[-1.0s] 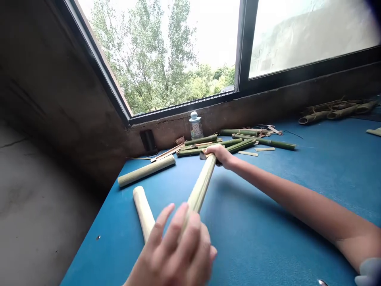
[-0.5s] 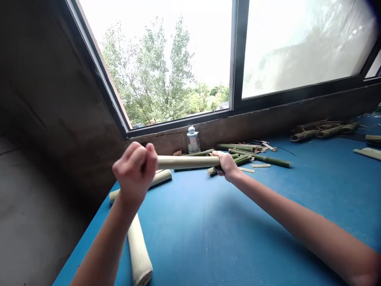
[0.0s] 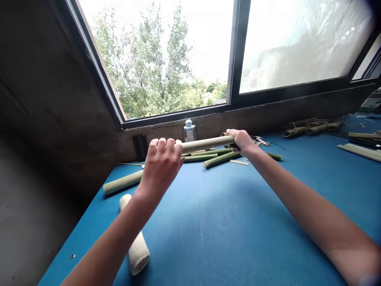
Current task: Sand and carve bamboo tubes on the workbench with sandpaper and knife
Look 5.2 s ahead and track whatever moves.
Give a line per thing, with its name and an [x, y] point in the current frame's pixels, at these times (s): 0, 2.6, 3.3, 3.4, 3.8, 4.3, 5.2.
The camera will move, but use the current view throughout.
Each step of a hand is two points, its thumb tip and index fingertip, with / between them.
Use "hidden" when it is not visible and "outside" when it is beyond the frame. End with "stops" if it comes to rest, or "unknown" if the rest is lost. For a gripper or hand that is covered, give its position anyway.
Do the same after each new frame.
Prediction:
pale green bamboo tube: [193, 146] [205, 166] [194, 176] [193, 174] [180, 177] [190, 179] [179, 227]
sandpaper sheet: hidden hidden [209, 152] [207, 151] [201, 159] [211, 160] [226, 198]
left hand: [182, 156]/[178, 149] [200, 183]/[201, 174] [198, 186]/[196, 181] [192, 178]/[192, 171] [187, 182]/[185, 178] [193, 189]/[194, 181] [198, 249]/[191, 239]

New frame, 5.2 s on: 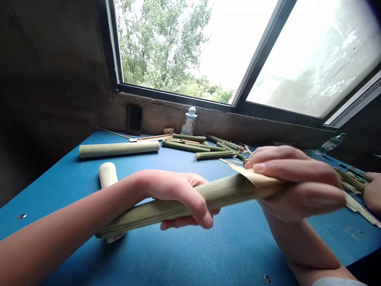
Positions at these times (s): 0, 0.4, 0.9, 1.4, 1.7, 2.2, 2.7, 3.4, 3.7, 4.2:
pale green bamboo tube: [190, 200] [166, 163] [176, 165] [177, 167] [178, 166] [163, 161] [172, 162] [192, 157] [183, 177] [179, 185]
sandpaper sheet: [257, 178] [216, 136] [218, 143] [240, 126] [218, 136] [198, 157] [203, 150] [228, 126] [207, 154] [189, 165]
left hand: [209, 225]/[200, 214] [190, 156]/[190, 147] [209, 157]/[185, 174] [207, 142]/[194, 167] [202, 159]/[185, 169] [186, 164]/[175, 158] [195, 163]/[177, 166] [196, 168]/[186, 169] [190, 182]/[182, 178] [176, 196]/[166, 195]
right hand: [311, 184]/[253, 172] [227, 121]/[218, 137] [235, 133]/[220, 143] [247, 109]/[238, 118] [221, 124]/[217, 129] [196, 143]/[190, 149] [201, 135]/[203, 151] [235, 114]/[233, 129] [209, 147]/[205, 151] [189, 182]/[186, 157]

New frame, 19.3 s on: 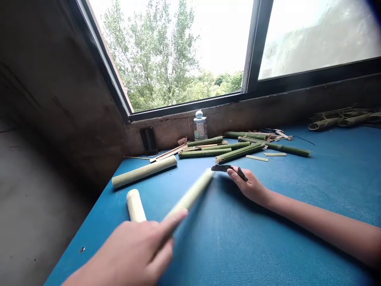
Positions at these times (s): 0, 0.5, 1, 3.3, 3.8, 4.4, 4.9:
pale green bamboo tube: [186, 203] [198, 216] [211, 230] [212, 220] [207, 221] [203, 223] [203, 223]
sandpaper sheet: [227, 169] [226, 172] [213, 191] [219, 175] [208, 203] [210, 187] [211, 186]
right hand: [228, 171]/[231, 181] [225, 175]/[215, 172] [215, 199]/[204, 199] [216, 181]/[210, 184] [207, 216]/[196, 214] [210, 194]/[200, 195] [212, 188]/[206, 192]

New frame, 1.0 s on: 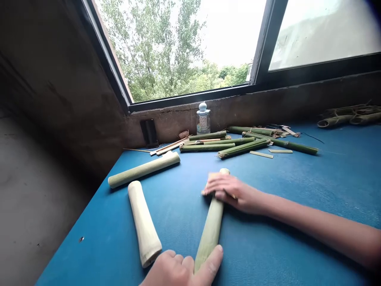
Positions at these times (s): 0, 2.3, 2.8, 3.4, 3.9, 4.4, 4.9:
pale green bamboo tube: [212, 226] [214, 217] [208, 217] [204, 219] [204, 219] [202, 216] [201, 220]
sandpaper sheet: [215, 187] [222, 171] [210, 199] [212, 182] [213, 181] [212, 177] [205, 197]
left hand: [212, 285]/[215, 248] [211, 266]/[218, 232] [192, 252]/[201, 230] [193, 253]/[195, 236] [189, 255]/[194, 231] [185, 252]/[189, 230] [185, 246]/[186, 228]
right hand: [217, 195]/[206, 194] [218, 177]/[212, 180] [209, 212]/[197, 210] [212, 190]/[202, 190] [214, 184]/[208, 187] [214, 184]/[206, 186] [208, 209]/[194, 201]

